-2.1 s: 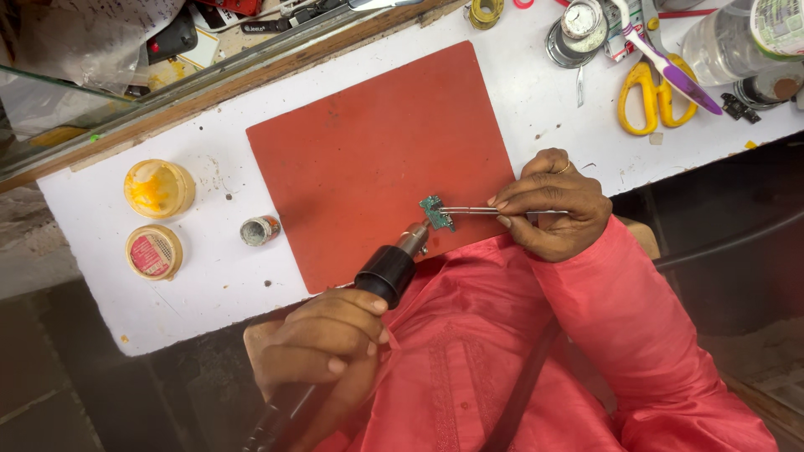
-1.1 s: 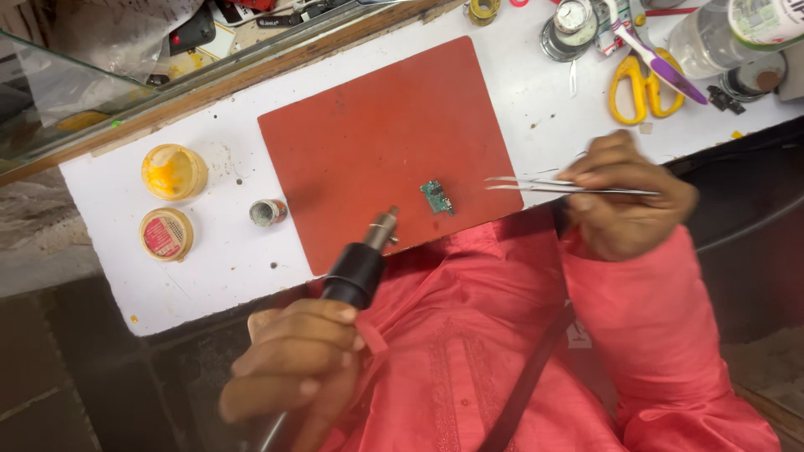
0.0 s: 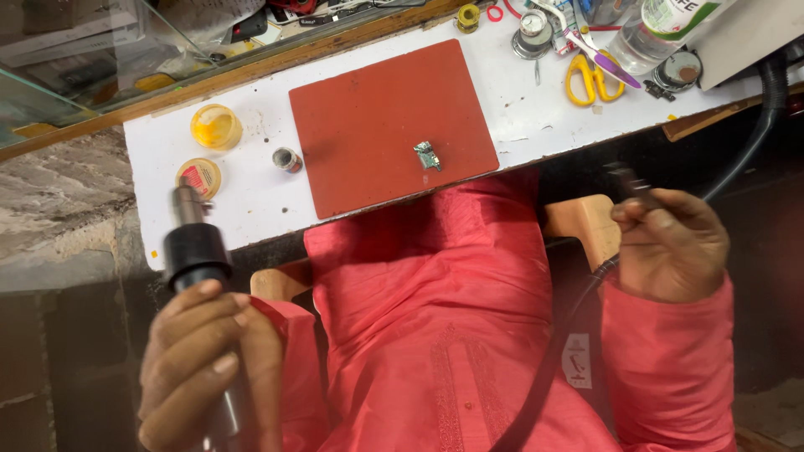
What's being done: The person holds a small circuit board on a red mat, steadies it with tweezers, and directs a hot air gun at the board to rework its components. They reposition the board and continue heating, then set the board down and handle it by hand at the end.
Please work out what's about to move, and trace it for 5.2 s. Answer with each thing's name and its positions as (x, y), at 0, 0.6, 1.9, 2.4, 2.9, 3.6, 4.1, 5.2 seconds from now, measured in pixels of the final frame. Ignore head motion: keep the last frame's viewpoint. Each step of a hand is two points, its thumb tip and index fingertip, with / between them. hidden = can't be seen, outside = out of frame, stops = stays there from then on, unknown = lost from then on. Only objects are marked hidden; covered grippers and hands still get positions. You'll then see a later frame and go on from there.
black hot air gun: (199, 269) (371, 190) (371, 183) stops
metal tweezers: (641, 193) (495, 184) (485, 190) (486, 190) (490, 187) (481, 171) (480, 173) (486, 179)
left hand: (274, 328)/(201, 358) (374, 261)/(327, 241) (360, 247)/(329, 231) (361, 248)/(330, 232) (327, 254)/(328, 237) (369, 248)/(329, 228) (369, 237)/(330, 225) (360, 245)/(329, 230)
right hand: (657, 215)/(663, 199) (490, 189)/(498, 176) (486, 193)/(488, 183) (487, 193)/(489, 183) (488, 191)/(490, 179) (476, 177)/(481, 163) (475, 179)/(479, 166) (484, 183)/(487, 173)

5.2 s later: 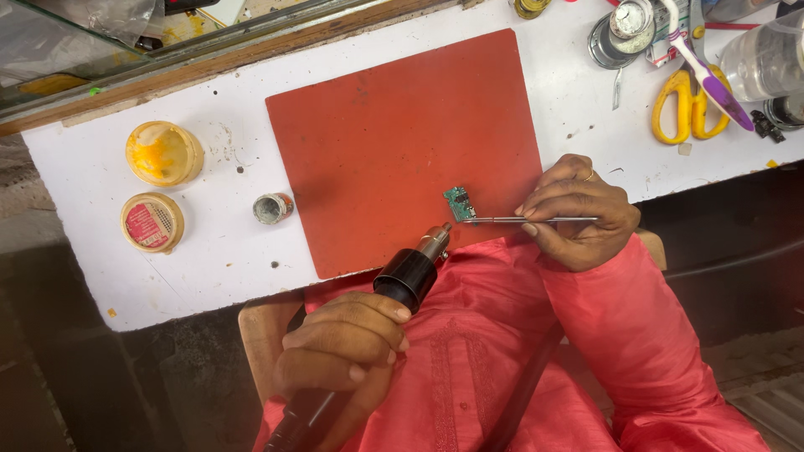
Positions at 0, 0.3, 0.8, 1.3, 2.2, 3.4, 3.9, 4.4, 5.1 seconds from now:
left hand: (394, 388)/(352, 367) (381, 402)/(350, 374) (375, 410)/(353, 372) (389, 399)/(357, 371) (399, 388)/(355, 375) (384, 406)/(353, 371) (396, 399)/(353, 374) (379, 425)/(354, 380) (379, 420)/(355, 373)

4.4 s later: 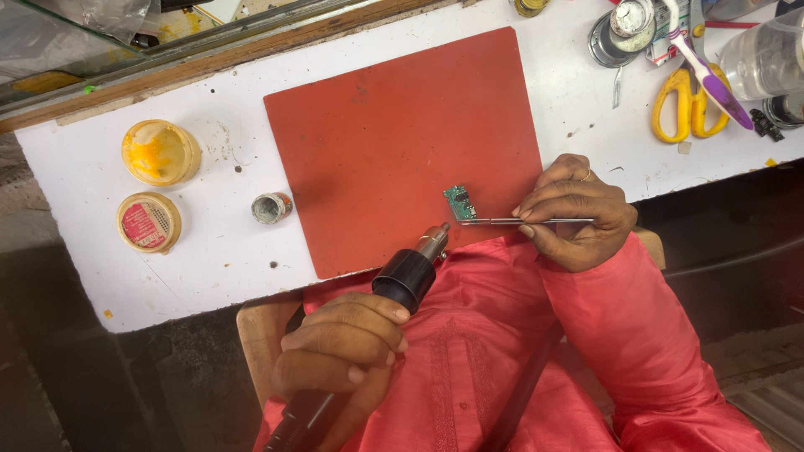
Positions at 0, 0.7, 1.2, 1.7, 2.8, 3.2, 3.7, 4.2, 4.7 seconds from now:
left hand: (376, 424)/(351, 379) (376, 419)/(352, 372) (382, 399)/(350, 376) (373, 414)/(347, 377) (385, 405)/(353, 370) (382, 408)/(349, 375) (399, 390)/(348, 377) (402, 380)/(352, 369) (404, 381)/(350, 374)

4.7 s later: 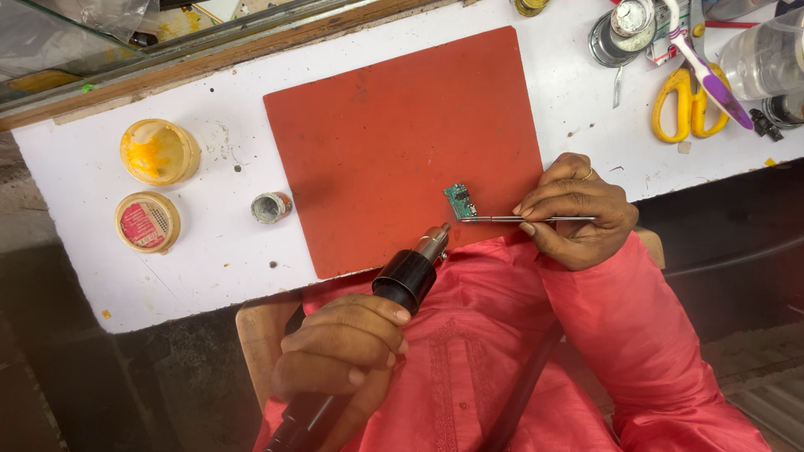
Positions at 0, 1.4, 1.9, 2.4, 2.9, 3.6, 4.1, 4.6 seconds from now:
metal tweezers: (528, 218) (529, 218) (529, 218) (529, 218) (533, 217) (537, 214) stops
left hand: (404, 381)/(351, 374) (410, 365)/(349, 370) (404, 378)/(353, 374) (401, 389)/(350, 373) (405, 372)/(354, 369) (409, 345)/(350, 356) (408, 350)/(348, 361) (405, 350)/(345, 363)
right hand: (525, 220)/(529, 214) (525, 219)/(531, 211) (526, 220)/(532, 214) (526, 218)/(532, 212) (529, 215)/(535, 211) (531, 215)/(538, 208) (527, 215)/(537, 208) (532, 215)/(545, 207)

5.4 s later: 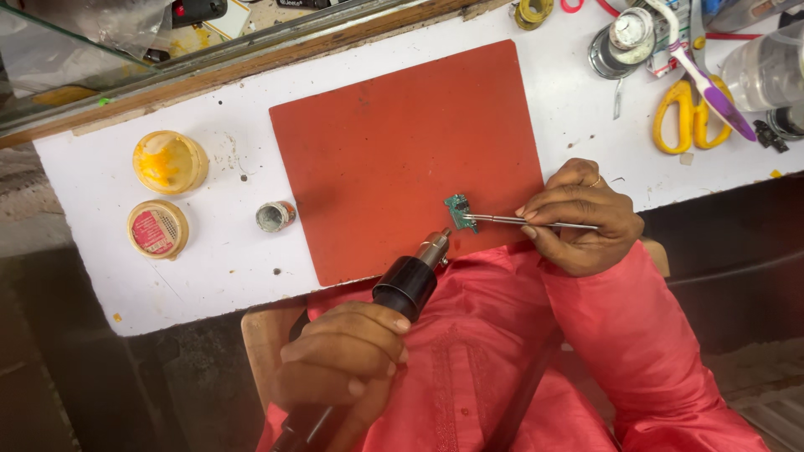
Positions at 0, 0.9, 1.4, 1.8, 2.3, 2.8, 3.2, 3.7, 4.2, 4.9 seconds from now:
left hand: (407, 381)/(351, 382) (387, 395)/(345, 380) (381, 405)/(344, 382) (383, 402)/(343, 381) (362, 415)/(336, 381) (369, 417)/(342, 385) (403, 395)/(352, 380) (385, 406)/(344, 383) (381, 389)/(343, 378) (382, 397)/(342, 387)

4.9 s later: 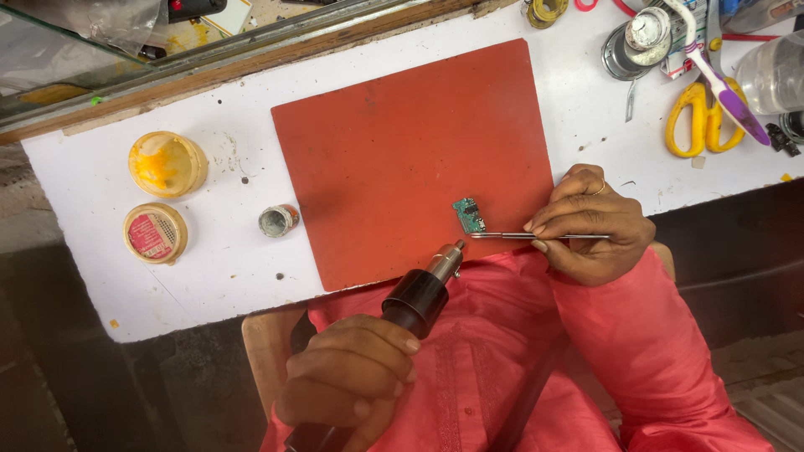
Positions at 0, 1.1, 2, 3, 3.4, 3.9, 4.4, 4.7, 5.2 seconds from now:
metal tweezers: (540, 236) (539, 235) (534, 224) (531, 224) (532, 224) (538, 231) (538, 229) (537, 230) (571, 231)
left hand: (393, 411)/(351, 401) (387, 419)/(355, 405) (384, 428)/(359, 405) (382, 427)/(354, 404) (382, 429)/(354, 406) (389, 423)/(355, 403) (383, 426)/(355, 403) (374, 427)/(354, 402) (417, 356)/(365, 376)
right hand: (535, 235)/(540, 227) (535, 235)/(540, 227) (529, 225)/(537, 217) (527, 224)/(534, 218) (528, 227)/(535, 219) (532, 230)/(540, 222) (532, 228)/(541, 222) (531, 228)/(540, 222) (561, 227)/(576, 222)

